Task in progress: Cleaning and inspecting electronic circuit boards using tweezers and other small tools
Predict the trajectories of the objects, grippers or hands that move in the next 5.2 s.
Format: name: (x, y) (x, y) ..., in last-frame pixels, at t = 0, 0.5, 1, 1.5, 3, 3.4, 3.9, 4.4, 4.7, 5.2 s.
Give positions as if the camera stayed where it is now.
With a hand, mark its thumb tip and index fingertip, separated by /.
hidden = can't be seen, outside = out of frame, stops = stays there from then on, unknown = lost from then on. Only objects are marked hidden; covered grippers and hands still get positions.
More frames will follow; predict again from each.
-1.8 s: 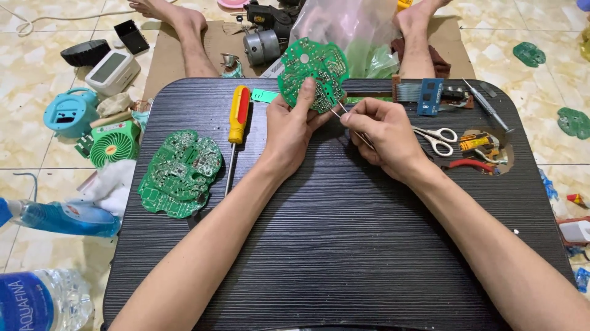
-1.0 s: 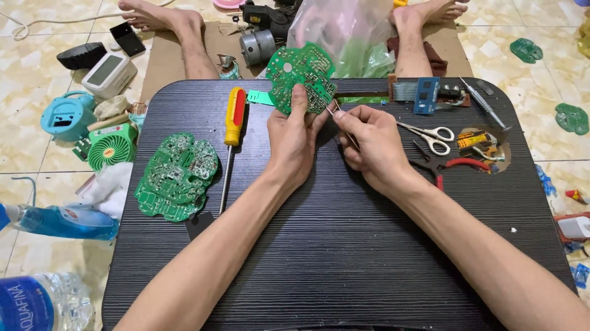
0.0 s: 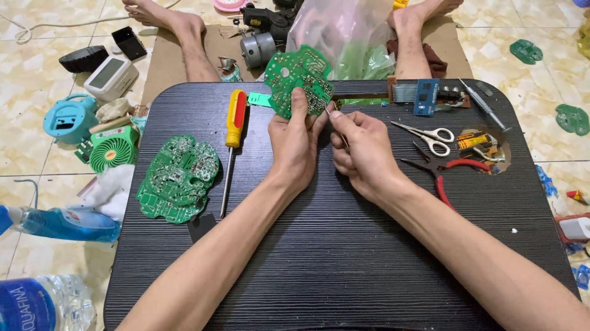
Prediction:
round green circuit board: (299, 81) (305, 79) (312, 81) (305, 80) (305, 85) (306, 83) (308, 81) (311, 84) stops
metal tweezers: (337, 127) (341, 119) (343, 122) (342, 116) (355, 128) stops
left hand: (295, 89)/(311, 99) (301, 84)/(312, 94) (307, 86)/(314, 96) (299, 83)/(311, 89) (310, 86)/(303, 89) (316, 86)/(308, 87) (310, 82)/(314, 87) (312, 82)/(314, 91) (314, 85)/(314, 95) (316, 85)/(317, 95)
right hand: (336, 111)/(337, 127) (337, 113)/(343, 124) (336, 121)/(345, 128) (340, 114)/(346, 123) (345, 113)/(353, 124) (345, 113)/(352, 123) (345, 111)/(351, 119) (343, 118)/(353, 123) stops

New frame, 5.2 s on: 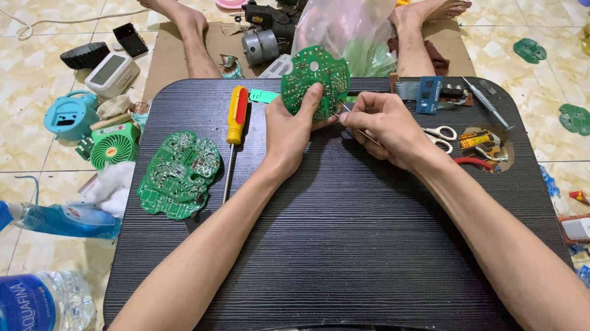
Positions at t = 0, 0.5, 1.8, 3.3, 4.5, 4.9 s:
metal tweezers: (359, 126) (357, 124) (354, 124) (356, 124) (350, 112) (343, 106)
right hand: (344, 118)/(354, 123) (345, 111)/(355, 118) (345, 109)/(353, 118) (348, 107)/(357, 117) (342, 111)/(348, 116) (341, 106)/(338, 105)

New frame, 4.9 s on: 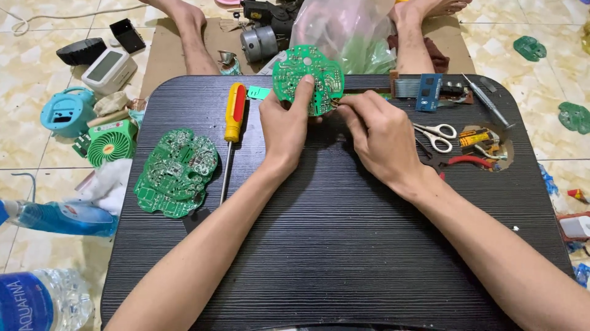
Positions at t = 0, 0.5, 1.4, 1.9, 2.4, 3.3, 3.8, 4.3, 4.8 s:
round green circuit board: (308, 80) (311, 84) (312, 86) (317, 75) (317, 73) (318, 76) (317, 79) (321, 83) (318, 78)
metal tweezers: (343, 105) (340, 111) (353, 107) (350, 110) (354, 118) (354, 118) (353, 117) (353, 110) (353, 107)
left hand: (310, 75)/(309, 89) (315, 79)/(308, 85) (315, 82)/(311, 90) (319, 82)/(316, 91) (325, 85)/(321, 86) (326, 86)/(330, 93) (323, 88)/(329, 95) (330, 94)/(333, 102) (324, 85)/(328, 92)
right hand: (341, 105)/(338, 104) (336, 112)/(341, 115) (347, 105)/(351, 114) (343, 112)/(347, 119) (349, 102)/(352, 113) (347, 99)/(352, 111) (344, 101)/(352, 112) (348, 108)/(351, 118) (353, 101)/(355, 110)

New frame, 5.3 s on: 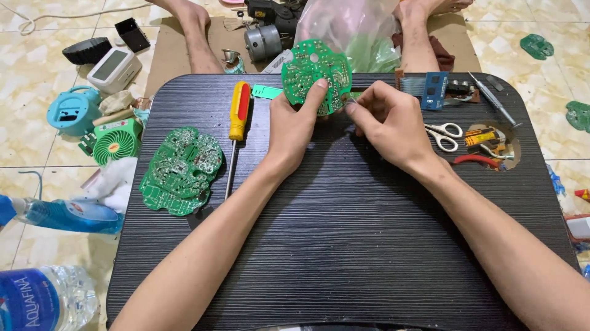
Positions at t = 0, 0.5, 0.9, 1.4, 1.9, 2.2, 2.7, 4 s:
metal tweezers: (354, 104) (352, 109) (354, 108) (354, 111) (355, 111) (356, 109) (346, 111) (345, 116)
right hand: (352, 107)/(354, 111) (348, 111)/(350, 113) (349, 109)/(349, 111) (349, 111)/(350, 114) (348, 110)/(353, 114) (349, 107)/(351, 112) (340, 112)/(345, 115) (339, 113)/(346, 120)

